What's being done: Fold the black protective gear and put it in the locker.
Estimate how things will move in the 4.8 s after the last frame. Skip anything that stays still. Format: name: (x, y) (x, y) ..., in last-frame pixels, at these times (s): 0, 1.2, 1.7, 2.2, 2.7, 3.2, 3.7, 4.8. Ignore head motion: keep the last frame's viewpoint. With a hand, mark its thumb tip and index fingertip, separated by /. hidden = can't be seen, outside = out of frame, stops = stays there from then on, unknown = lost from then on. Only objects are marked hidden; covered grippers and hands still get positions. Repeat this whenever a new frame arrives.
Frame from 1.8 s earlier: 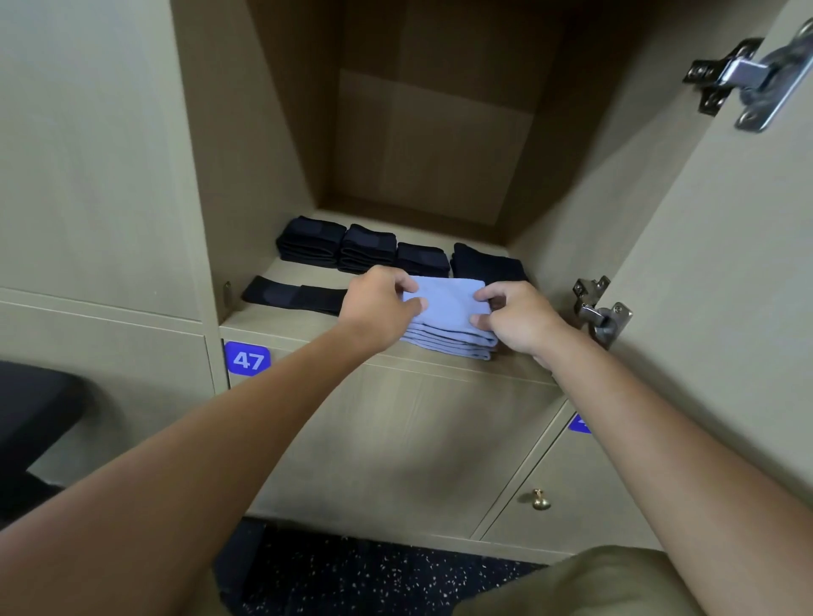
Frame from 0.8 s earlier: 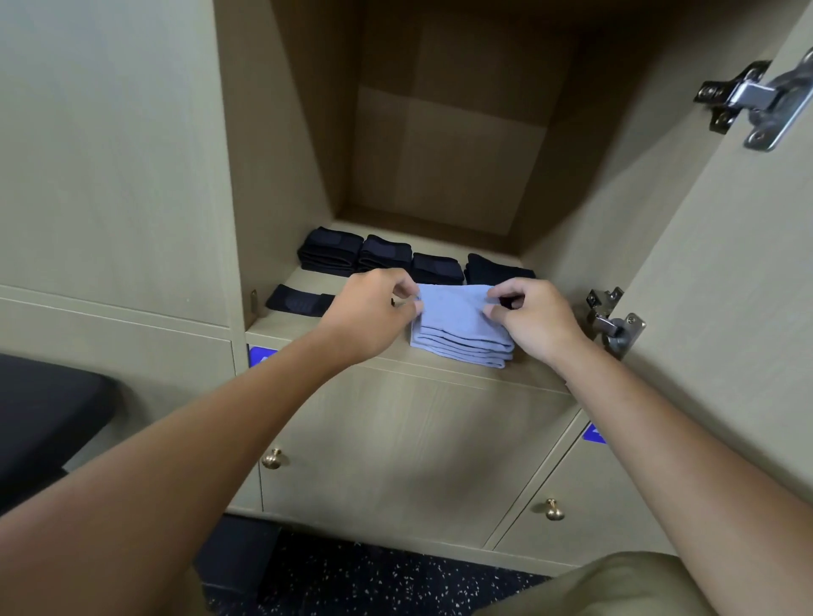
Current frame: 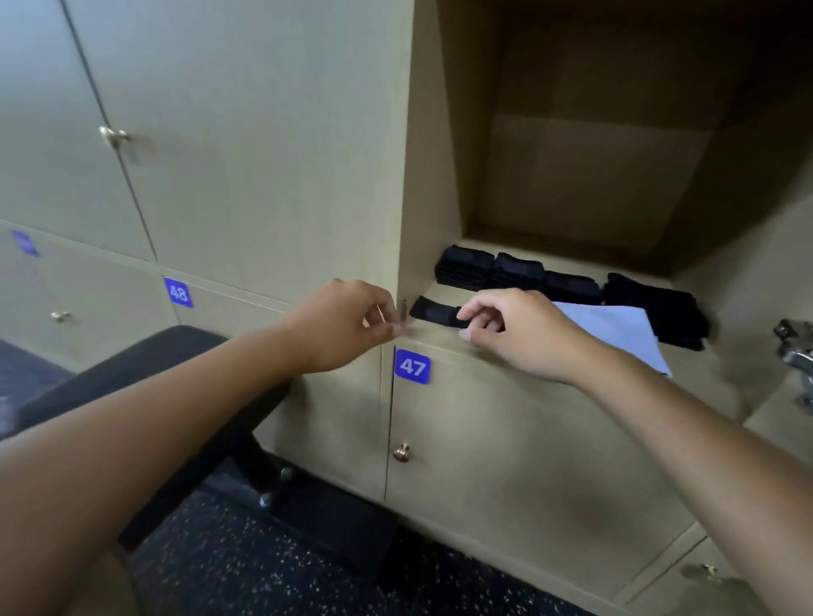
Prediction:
wide black wrist brace: hidden (141, 430) (124, 444) (136, 431) (218, 364) (274, 332) (374, 302) (418, 311)
narrow black velcro strap: hidden hidden hidden (160, 372) (182, 312) (211, 308) (284, 324) (382, 350)
left hand: (400, 325)/(394, 331) (130, 464)/(166, 382) (151, 450)/(168, 405) (165, 390)/(171, 355) (197, 328)/(206, 303) (241, 275)/(230, 307) (291, 284)/(301, 299) (403, 298)/(399, 301)
right hand: (462, 332)/(460, 324) (291, 385)/(292, 367) (286, 392)/(286, 371) (285, 392)/(286, 372) (241, 371)/(254, 343) (295, 337)/(286, 313) (390, 307)/(385, 288) (433, 313)/(458, 278)

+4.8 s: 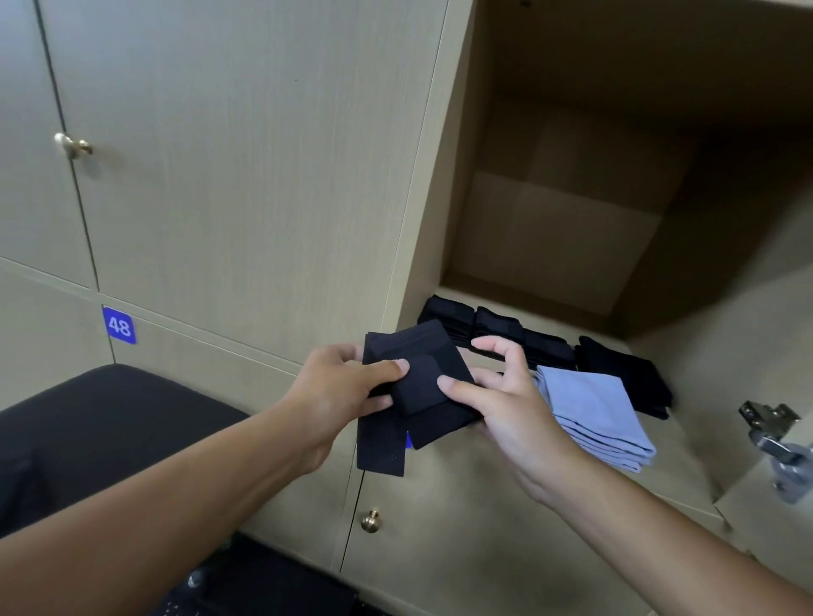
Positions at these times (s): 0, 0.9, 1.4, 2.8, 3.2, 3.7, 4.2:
wide black wrist brace: (426, 381) (565, 321) (554, 331) (550, 342) stops
narrow black velcro strap: (380, 419) (400, 402) (404, 404) (403, 407) (424, 422) (452, 442) (441, 420)
left hand: (407, 363)/(399, 364) (427, 377)/(416, 376) (426, 384)/(418, 382) (415, 368)/(412, 373) (440, 384)/(437, 397) (397, 364)/(387, 389) (411, 397)/(410, 399)
right hand: (438, 382)/(464, 344) (583, 323)/(569, 303) (574, 333)/(559, 320) (456, 387)/(451, 384) (466, 375)/(455, 390) (474, 430)/(471, 425) (497, 446)/(492, 431)

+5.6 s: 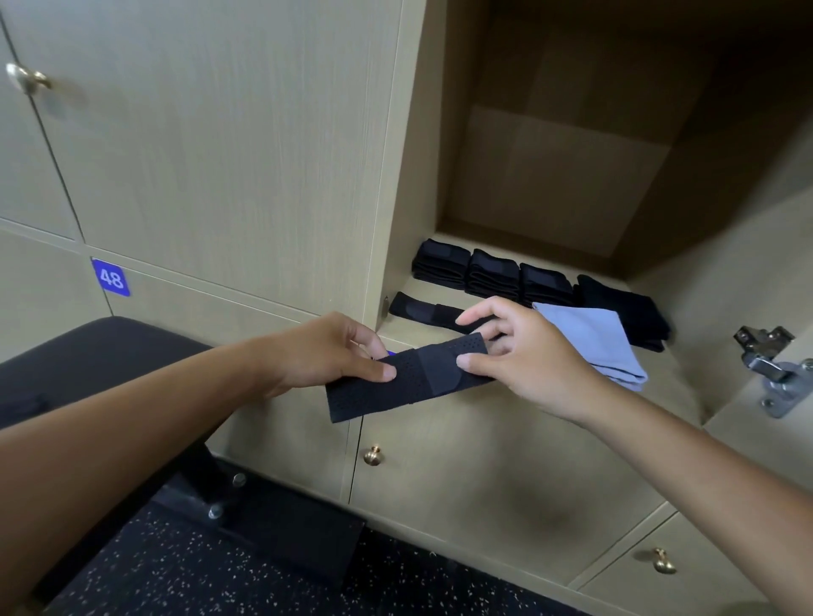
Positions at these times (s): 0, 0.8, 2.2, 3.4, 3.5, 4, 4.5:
narrow black velcro strap: (409, 377) (406, 367) (444, 309) (446, 315) stops
left hand: (395, 374)/(388, 380) (394, 330)/(380, 355) (369, 349)/(351, 363) (333, 337)/(316, 347) (323, 331)/(308, 340) (215, 334)/(199, 341) (27, 428)/(36, 391)
right hand: (457, 361)/(457, 326) (419, 391)/(432, 364) (448, 330)/(444, 304) (409, 324)/(416, 319) (398, 339)/(406, 334) (317, 367)/(328, 364) (183, 411)/(201, 397)

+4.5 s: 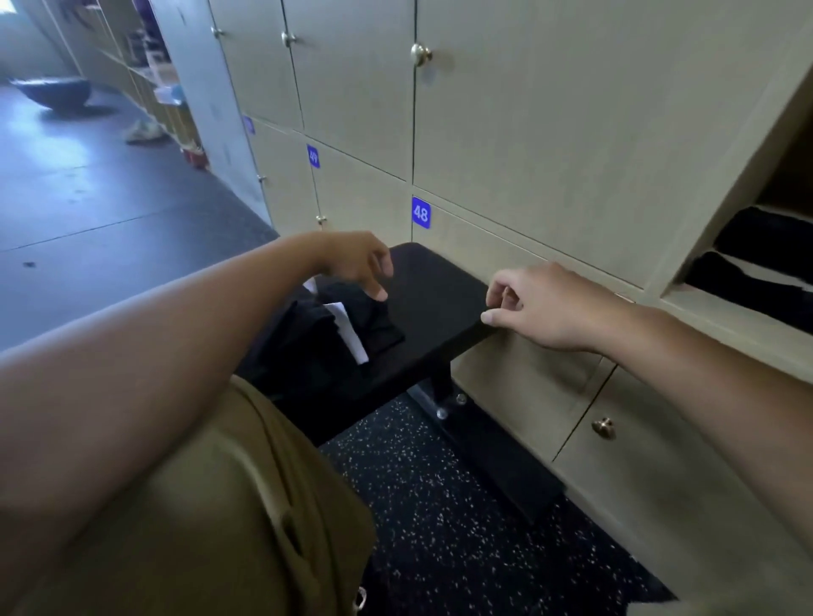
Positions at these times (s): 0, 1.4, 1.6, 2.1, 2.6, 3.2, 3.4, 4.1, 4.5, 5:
narrow black velcro strap: hidden (380, 328) (376, 328) (409, 312) (521, 280) (571, 234) (605, 223) (652, 288) (609, 381) (638, 374)
wide black wrist brace: (368, 320) (352, 265) (355, 256) (386, 251) (454, 267) (544, 279) (564, 275) (567, 330) (547, 364) (566, 370)
wide black wrist brace: hidden (371, 231) (371, 221) (381, 205) (436, 228) (515, 240) (540, 236) (586, 260) (591, 317) (596, 316)
left hand: (383, 298)/(387, 278) (376, 251)/(358, 221) (378, 235)/(352, 205) (394, 210)/(365, 201) (457, 227)/(426, 229) (550, 239)/(552, 247) (575, 229)/(589, 244) (610, 301)/(624, 292) (581, 365)/(597, 364) (587, 349)/(599, 357)
right hand: (480, 314)/(491, 308) (382, 325)/(406, 331) (379, 329)/(399, 322) (420, 311)/(430, 317) (536, 272)/(547, 276) (604, 285)/(620, 283) (628, 291)/(642, 293) (704, 331)/(693, 309) (647, 413)/(650, 378) (663, 422)/(668, 381)

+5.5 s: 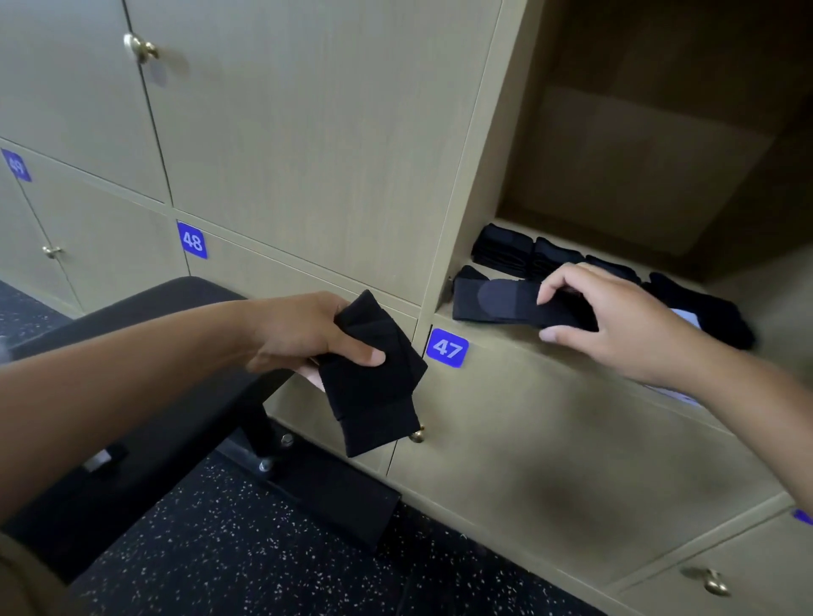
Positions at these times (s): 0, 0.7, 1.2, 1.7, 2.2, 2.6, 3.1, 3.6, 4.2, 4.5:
narrow black velcro strap: (523, 302) (512, 284) (504, 288) (506, 279) stops
wide black wrist brace: (371, 385) (377, 389) (376, 389) (379, 361) (419, 310) (471, 309) (485, 286) (472, 304) (496, 321) (559, 271)
wide black wrist brace: (384, 337) (392, 334) (392, 336) (375, 306) (381, 260) (403, 282) (422, 276) (418, 269) (441, 281) (440, 291)
left hand: (384, 361)/(390, 353) (390, 360)/(401, 351) (391, 361)/(399, 354) (388, 332)/(394, 324) (416, 279)/(420, 272) (414, 259)/(431, 278) (453, 230)/(467, 273) (457, 280)/(453, 272) (443, 254)/(461, 282) (429, 258)/(439, 274)
right hand: (540, 335)/(542, 310) (522, 304)/(530, 283) (514, 316)/(519, 295) (494, 298)/(501, 282) (442, 314)/(459, 306) (511, 293)/(511, 294) (506, 309)/(522, 307) (521, 307)/(529, 294) (520, 318)/(527, 308) (581, 282)/(567, 260)

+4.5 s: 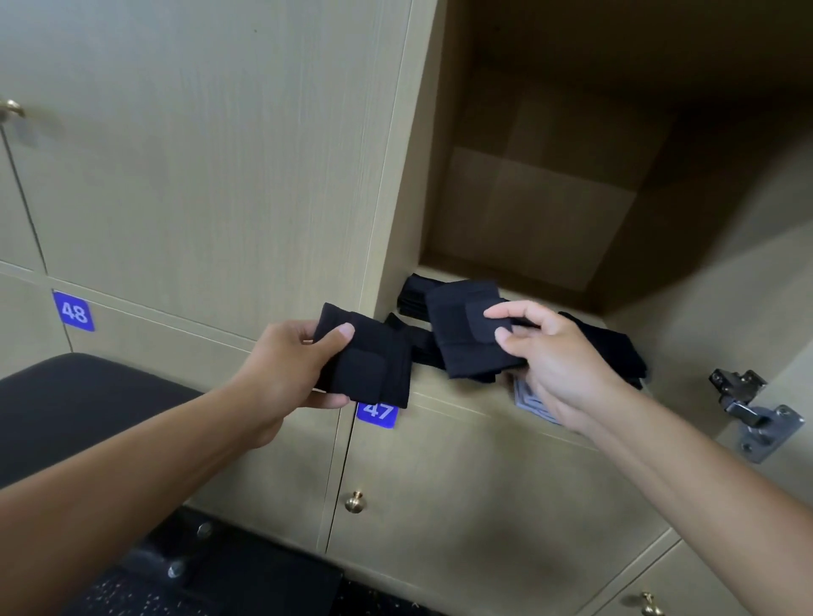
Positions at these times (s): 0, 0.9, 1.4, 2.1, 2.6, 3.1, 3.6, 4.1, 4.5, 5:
wide black wrist brace: (475, 329) (437, 272) (429, 281) stops
wide black wrist brace: (363, 357) (366, 368) (365, 367) (375, 360) (394, 349) (409, 364) (465, 327) (496, 284) (487, 298) (478, 302)
left hand: (349, 324)/(361, 338) (353, 334)/(366, 350) (353, 334)/(364, 351) (360, 332)/(371, 349) (376, 328)/(393, 339) (389, 350)/(386, 372) (402, 374)/(399, 384) (406, 394)/(405, 400) (408, 403)/(412, 408) (404, 410)/(413, 418)
right hand: (497, 336)/(482, 316) (456, 285)/(448, 265) (447, 286)/(448, 280) (437, 342)/(433, 344) (425, 378)/(429, 363) (445, 344)/(456, 331) (495, 321)/(492, 311) (523, 282)/(510, 273) (512, 294)/(505, 291) (481, 326)/(477, 268)

